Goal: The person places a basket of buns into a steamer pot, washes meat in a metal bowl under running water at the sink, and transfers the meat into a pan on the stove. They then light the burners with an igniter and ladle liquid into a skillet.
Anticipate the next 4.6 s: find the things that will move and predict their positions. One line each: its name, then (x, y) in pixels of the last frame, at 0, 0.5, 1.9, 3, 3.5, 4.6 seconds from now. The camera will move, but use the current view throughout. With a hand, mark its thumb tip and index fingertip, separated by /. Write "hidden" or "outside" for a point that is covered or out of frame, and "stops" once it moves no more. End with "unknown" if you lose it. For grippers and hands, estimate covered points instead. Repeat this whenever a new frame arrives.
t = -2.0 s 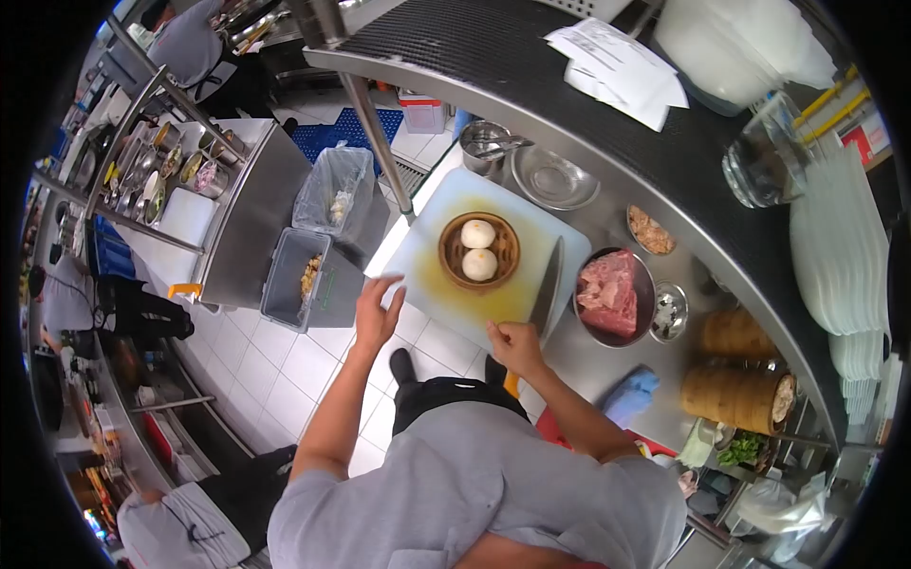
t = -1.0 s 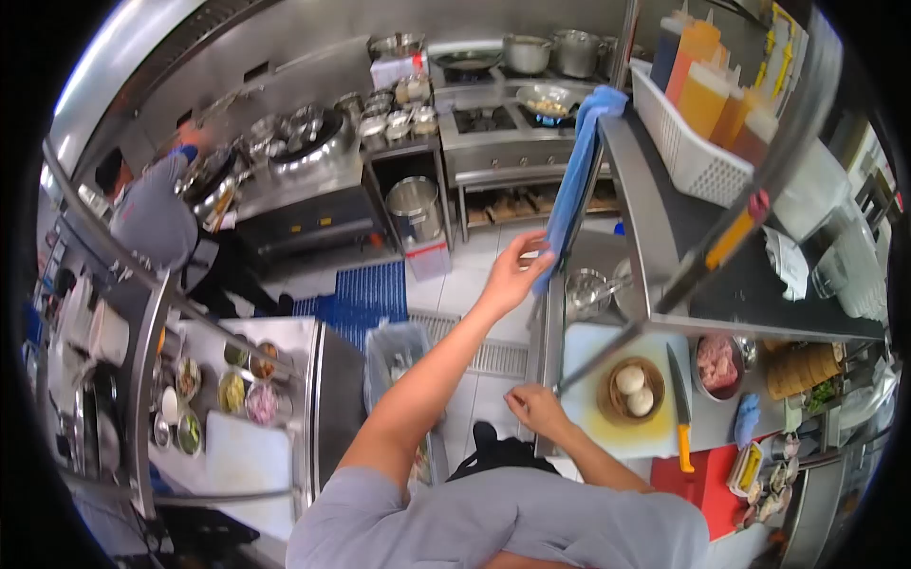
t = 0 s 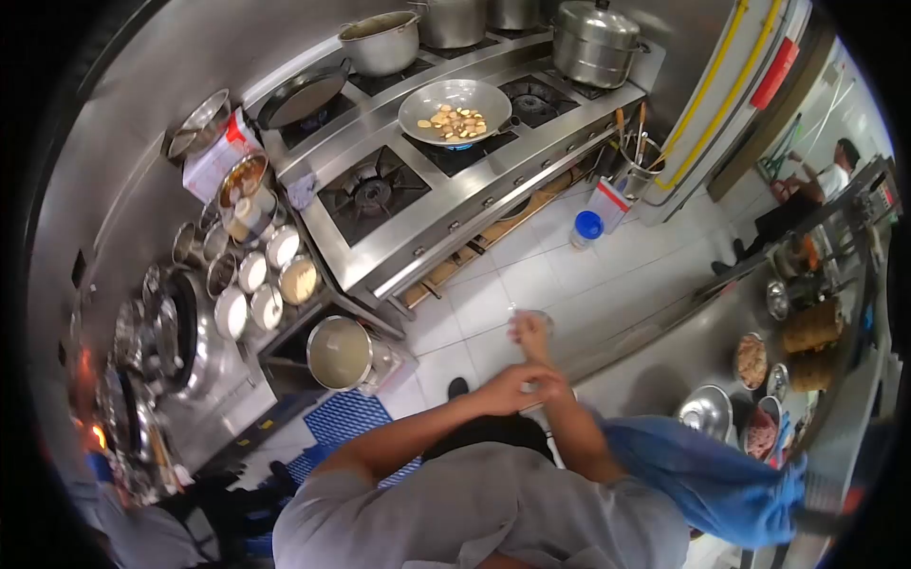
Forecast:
left hand: (554, 393)/(562, 377) (446, 247)/(455, 257) (520, 208)/(514, 227) unknown
right hand: (519, 316)/(516, 312) (498, 203)/(502, 206) (499, 194)/(493, 206) (499, 194)/(492, 205) (495, 195)/(493, 205) (581, 249)/(576, 254)

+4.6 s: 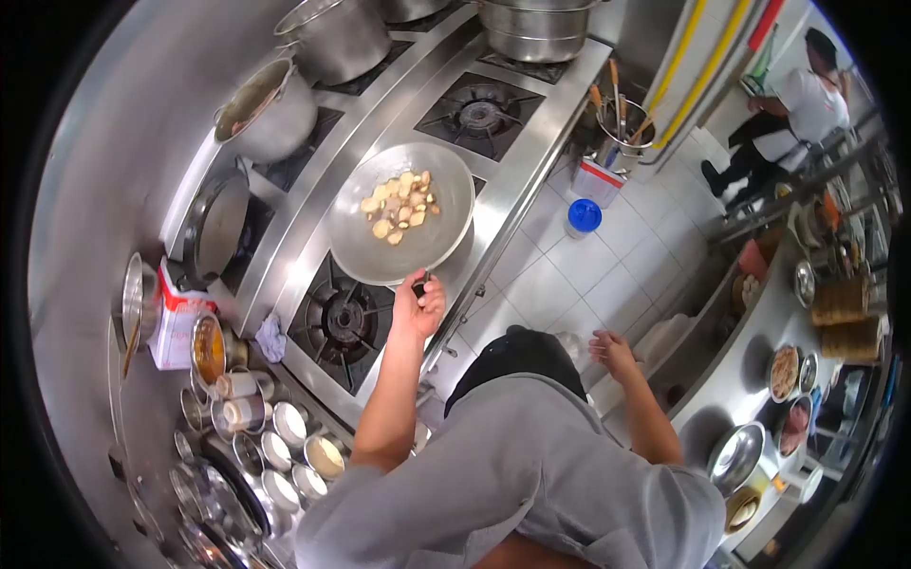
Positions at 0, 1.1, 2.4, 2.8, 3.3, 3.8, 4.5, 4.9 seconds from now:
bamboo basket with two buns: (740, 509) (740, 509) (740, 509) (825, 285) outside hidden hidden hidden
domed steel steamer lid: hidden (696, 23) outside outside outside outside outside outside
steel skillet with ginger and garlic: (401, 212) (399, 192) stops
left hand: (417, 264)/(424, 273) (683, 193)/(683, 207) outside outside outside outside outside (603, 130)/(592, 138)
right hand: (600, 330)/(594, 332) (800, 358)/(796, 358) (761, 459)/(759, 474) (837, 269)/(840, 281) outside outside unknown

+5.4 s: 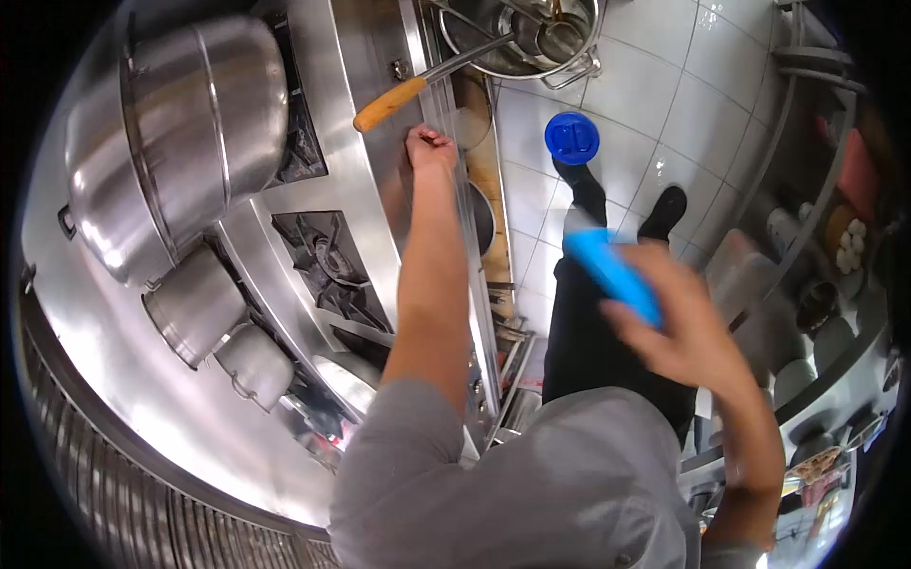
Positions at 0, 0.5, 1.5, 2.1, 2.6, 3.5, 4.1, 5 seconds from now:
blue long-neck igniter: (612, 273) (307, 149) hidden hidden hidden hidden hidden hidden
large steel meat bowl: (822, 485) (822, 485) (822, 485) (822, 485) (818, 482) (787, 477) (771, 494) (789, 464)
slab of raw meat: (820, 487) (820, 487) (820, 487) (820, 487) (820, 487) (820, 487) (767, 463) (365, 484)
steel bowl of minced meat: (816, 464) (816, 464) (816, 464) (816, 464) (815, 458) (857, 425) stops
left hand: (418, 123)/(421, 131) (413, 134)/(433, 130) (526, 107)/(529, 114) (827, 467)/(826, 452) (827, 455)/(823, 452) (800, 473)/(801, 463) (780, 489)/(784, 480) (788, 470)/(789, 454)
right hand: (605, 322)/(588, 272) (297, 178)/(311, 176) unknown

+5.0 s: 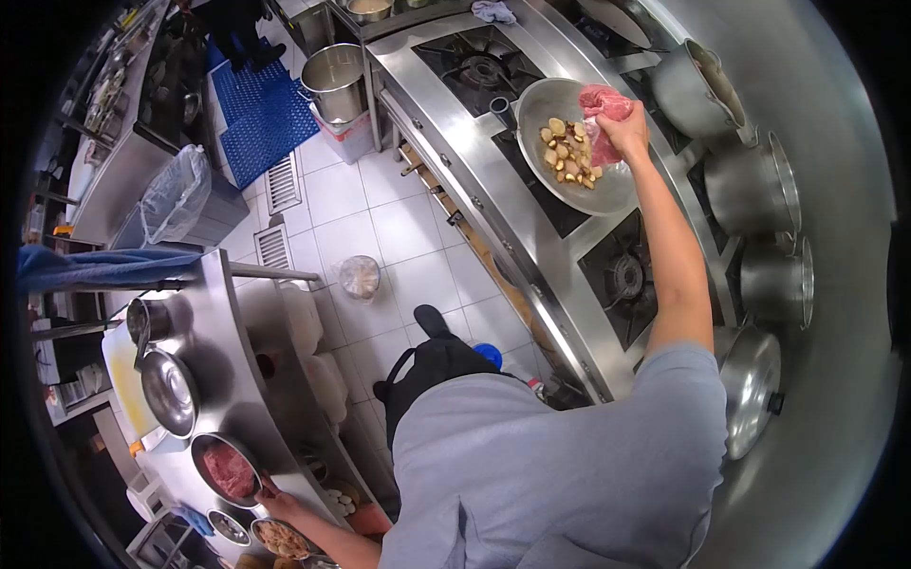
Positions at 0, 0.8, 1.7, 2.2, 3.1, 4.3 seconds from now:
slab of raw meat: (604, 121) (573, 139) (570, 182) (570, 182) hidden hidden
slab of raw meat: (228, 469) (228, 469) (232, 471) (208, 477) (569, 141) (577, 152)
right hand: (597, 116)/(621, 106) (602, 145)/(599, 134) (229, 493)/(215, 486) (227, 505)/(193, 473) (574, 173)/(577, 118) (306, 428)/(302, 415)

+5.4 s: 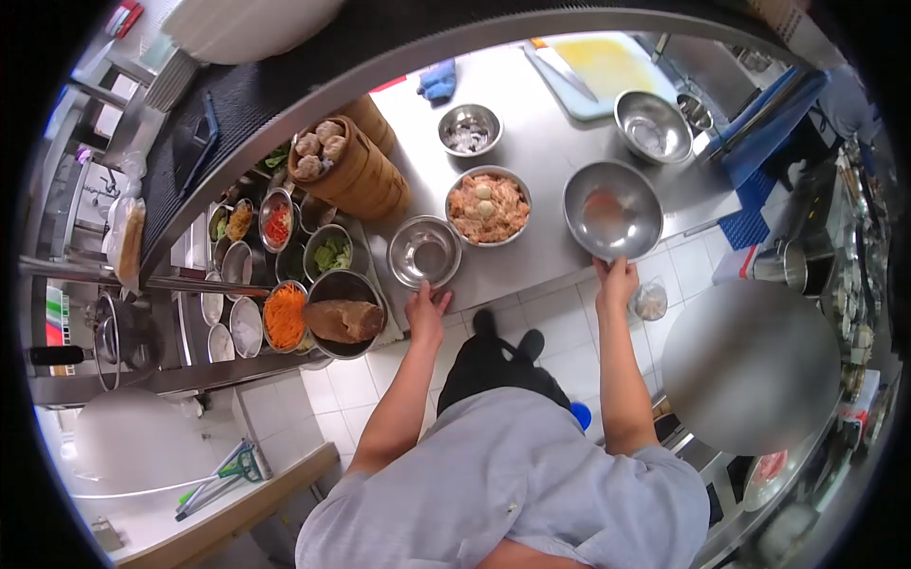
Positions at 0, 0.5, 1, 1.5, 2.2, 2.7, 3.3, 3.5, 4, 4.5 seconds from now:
large steel meat bowl: (612, 211) (620, 251) (612, 326) (607, 341) (474, 378) (425, 394) (299, 408) (259, 406) (164, 354) (172, 349)
small empty steel bowl: (424, 252) (441, 317) (320, 369) (207, 451) (149, 414) (104, 243) hidden hidden hidden hidden
left hand: (424, 282)/(430, 284) (414, 348)/(419, 344) (296, 416)/(294, 409) (228, 484)/(230, 477) (161, 426)/(166, 427) (93, 274)/(96, 266) (154, 348)/(157, 347) (160, 368)/(156, 366) (158, 361)/(153, 358) (170, 362)/(173, 365)
right hand: (620, 254)/(616, 257) (622, 289)/(618, 300) (647, 363)/(640, 362) (629, 355)/(623, 356) (424, 338)/(425, 335) (413, 390)/(415, 383) (302, 436)/(307, 430) (260, 428)/(265, 427) (165, 360)/(169, 359) (178, 346)/(180, 348)

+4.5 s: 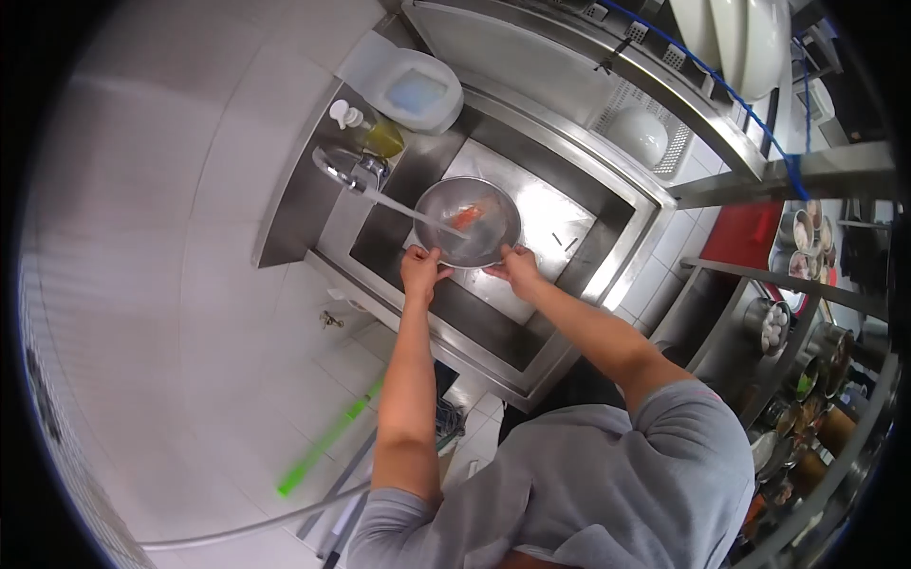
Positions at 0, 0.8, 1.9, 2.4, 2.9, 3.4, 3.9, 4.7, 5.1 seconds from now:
large steel meat bowl: (467, 222) (432, 216) (456, 253) (546, 293) (699, 408) hidden hidden hidden hidden
chrome faucet handle: (374, 166) (374, 166) hidden (386, 210) (456, 325) hidden hidden hidden hidden
left hand: (438, 244)/(434, 250) (414, 252)/(409, 256) (368, 209)/(374, 206) (368, 201)/(372, 186) (547, 443)/(557, 431) (604, 482)/(614, 466) (661, 566)/(666, 557) outside (731, 552)/(730, 549)
right hand: (501, 244)/(500, 249) (433, 246)/(432, 257) (482, 276)/(491, 268) (561, 330)/(566, 330) (679, 425)/(680, 424) (623, 460)/(617, 456) (646, 542)/(644, 539) (658, 544)/(655, 540) (711, 564)/(712, 558)

